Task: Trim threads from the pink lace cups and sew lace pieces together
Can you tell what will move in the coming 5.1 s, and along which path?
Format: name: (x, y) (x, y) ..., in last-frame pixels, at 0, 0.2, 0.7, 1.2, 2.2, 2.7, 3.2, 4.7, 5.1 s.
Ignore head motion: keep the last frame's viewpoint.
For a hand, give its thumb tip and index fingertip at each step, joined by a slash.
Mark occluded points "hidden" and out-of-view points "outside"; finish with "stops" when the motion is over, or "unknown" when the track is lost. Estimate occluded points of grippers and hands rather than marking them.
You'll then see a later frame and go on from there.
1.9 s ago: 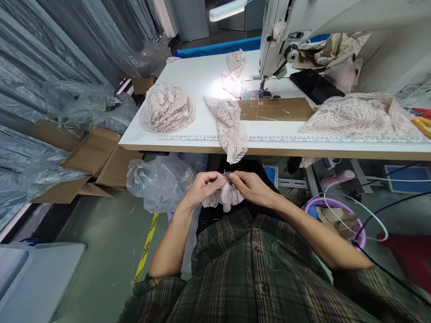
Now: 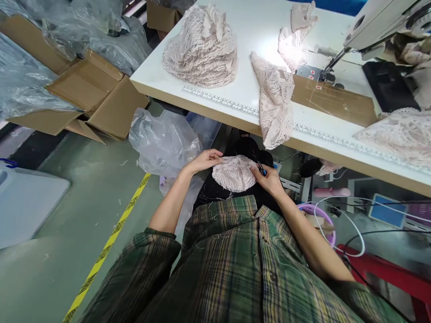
blue-handled thread snips: (262, 170) (270, 173) (296, 169) (300, 184) hidden hidden hidden hidden hidden
pink lace cup: (277, 124) (277, 124) (276, 121) (249, 186) (257, 170) (252, 170) (245, 177) (235, 191) (234, 192)
pink lace cup: (273, 82) (273, 82) (273, 82) (250, 130) (278, 137) (278, 137) (278, 137) (263, 194) (263, 191)
pink lace cup: (290, 49) (290, 49) (290, 49) (284, 83) (260, 124) stops
pink lace cup: hidden hidden hidden (310, 42) (277, 82) stops
left hand: (223, 162)/(223, 158) (218, 161)/(218, 159) (274, 143)/(267, 147) (230, 211)/(219, 217) (256, 179)/(254, 175) (250, 174)/(249, 173) (250, 173)/(247, 176) (257, 181)/(252, 182) (258, 181)/(244, 188)
right hand: (251, 168)/(251, 171) (262, 168)/(260, 169) (289, 158)/(276, 160) (288, 173)/(273, 178) (267, 173)/(267, 192) (255, 163)/(255, 180) (252, 165)/(250, 179) (259, 165)/(255, 181) (253, 173)/(253, 186)

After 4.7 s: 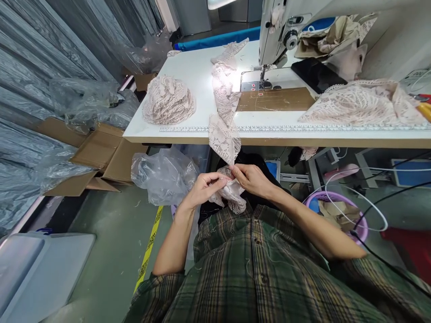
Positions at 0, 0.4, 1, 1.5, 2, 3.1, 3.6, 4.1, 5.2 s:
blue-handled thread snips: hidden hidden (245, 173) (232, 189) (243, 180) (255, 172) (258, 171) (257, 172) (240, 156)
pink lace cup: (217, 196) (216, 197) (207, 195) (202, 206) (218, 179) hidden hidden hidden hidden
pink lace cup: (232, 190) (231, 188) (227, 188) (215, 192) (226, 192) (180, 158) (157, 86) (171, 97) (172, 94)
left hand: (230, 182)/(231, 184) (231, 182)/(226, 191) (216, 192)/(213, 190) (208, 206)/(211, 200) (218, 201)/(220, 192) (179, 150)/(171, 147) (146, 71)/(142, 78) (161, 82)/(146, 86) (188, 92)/(182, 80)
right hand: (229, 168)/(235, 183) (229, 176)/(236, 188) (235, 175)/(237, 181) (219, 200)/(216, 186) (233, 183)/(239, 187) (251, 173)/(248, 173) (252, 172)/(248, 172) (251, 172)/(248, 172) (228, 156)/(230, 157)

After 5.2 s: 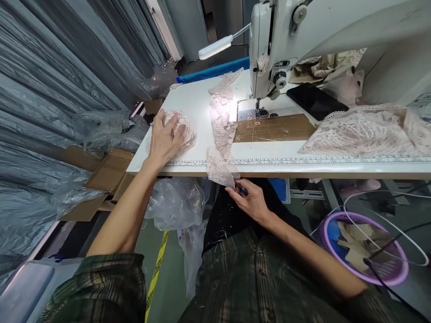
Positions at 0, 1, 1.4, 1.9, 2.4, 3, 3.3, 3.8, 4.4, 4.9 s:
blue-handled thread snips: (242, 189) (245, 216) (247, 214) (248, 211) (249, 208) (252, 209) (252, 208) (258, 224) hidden hidden
pink lace cup: (222, 168) (231, 248) (224, 243) (224, 239) hidden hidden hidden (219, 231) (216, 237) (216, 237)
pink lace cup: (224, 135) (224, 135) (224, 135) (224, 135) (226, 171) (226, 172) (234, 197) (243, 230) (239, 234) (236, 237)
pink lace cup: hidden (220, 137) (220, 137) (220, 137) (220, 137) (220, 137) (222, 155) (227, 176) (226, 171) (226, 171)
pink lace cup: hidden hidden hidden hidden hidden hidden (226, 125) (229, 133) stops
beige fabric pieces: hidden hidden hidden hidden hidden hidden (216, 80) (226, 82) stops
left hand: (186, 130)/(181, 118) (233, 227)/(232, 222) (228, 224)/(231, 223) (226, 221)/(228, 223) (232, 201)/(229, 209) (232, 199)/(226, 201) (241, 227)/(239, 239) (235, 221)/(235, 207) (235, 222)/(235, 222) (235, 222)/(230, 227)
right hand: (229, 190)/(231, 190) (245, 214)/(241, 227) (228, 214)/(237, 227) (230, 212)/(237, 225) (237, 208)/(238, 209) (240, 206)/(242, 208) (239, 211)/(243, 208) (245, 227)/(245, 229) (238, 207)/(239, 218) (234, 214)/(243, 226)

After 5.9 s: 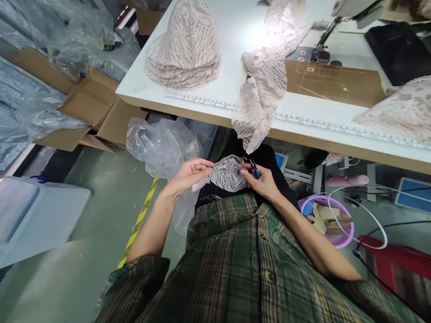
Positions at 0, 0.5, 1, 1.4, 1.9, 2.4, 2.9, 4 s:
blue-handled thread snips: (253, 170) (238, 180) (255, 163) (272, 156) (263, 145) (268, 202) hidden hidden
pink lace cup: (201, 182) (218, 191) (227, 173) (227, 173) (227, 173) hidden hidden hidden
pink lace cup: (255, 120) (255, 120) (255, 120) (255, 120) (253, 117) (240, 196) (249, 192) (239, 181)
pink lace cup: (267, 70) (267, 70) (267, 70) (267, 70) (264, 78) (260, 119) (255, 122) (255, 122)
left hand: (215, 171)/(213, 168) (213, 200)/(217, 184) (213, 165)/(212, 162) (208, 163)/(207, 162) (222, 163)/(220, 159) (244, 159)/(247, 157) (251, 179)/(248, 175) (245, 168)/(243, 169)
right hand: (240, 173)/(240, 168) (226, 184)/(229, 190) (246, 162)/(246, 161) (261, 149)/(255, 148) (252, 144)/(259, 138) (254, 198)/(247, 197) (266, 180)/(253, 185) (256, 164)/(249, 175)

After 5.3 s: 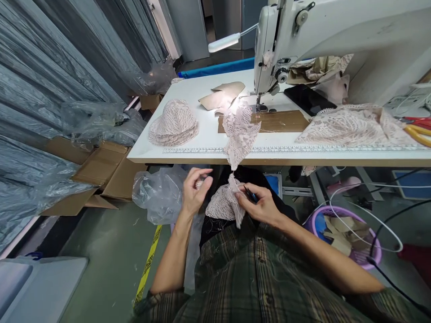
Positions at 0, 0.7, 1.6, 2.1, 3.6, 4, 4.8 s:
blue-handled thread snips: (251, 195) hidden (244, 195) (230, 196) (247, 189) (257, 187) (258, 188)
pink lace cup: (201, 183) (217, 196) (218, 209) (193, 214) hidden hidden hidden
pink lace cup: (231, 197) (232, 202) (234, 207) (223, 206) (230, 203) (230, 203) (172, 103)
left hand: (212, 179)/(212, 173) (233, 193)/(233, 196) (236, 194)/(235, 197) (191, 219)/(193, 209) (219, 202)/(219, 196) (223, 202)/(217, 199) (163, 91)/(156, 95)
right hand: (236, 195)/(237, 200) (233, 186)/(237, 199) (234, 198)/(237, 203) (220, 202)/(229, 208) (239, 192)/(241, 194) (249, 186)/(249, 188) (253, 189)/(249, 190)

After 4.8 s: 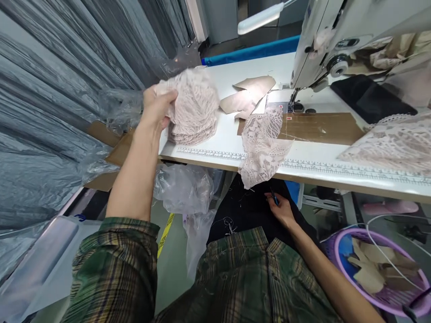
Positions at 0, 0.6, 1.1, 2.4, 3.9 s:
blue-handled thread snips: (275, 197) (275, 199) (304, 205) (269, 204) hidden
pink lace cup: (191, 97) (191, 113) stops
pink lace cup: (263, 160) (263, 160) (263, 192) (259, 218) (240, 208)
pink lace cup: (263, 125) (263, 125) (263, 148) (264, 158) (264, 158)
beige fabric pieces: (247, 96) (247, 96) (243, 109) (247, 113) (247, 113)
left hand: (182, 84)/(175, 87) (221, 171)/(224, 178) (241, 195)/(238, 200) (256, 193)/(257, 191) (250, 198)/(247, 202)
right hand: (269, 198)/(264, 197) (268, 195)/(263, 195) (294, 200)/(287, 199) (256, 207)/(249, 195) (251, 194)/(257, 207)

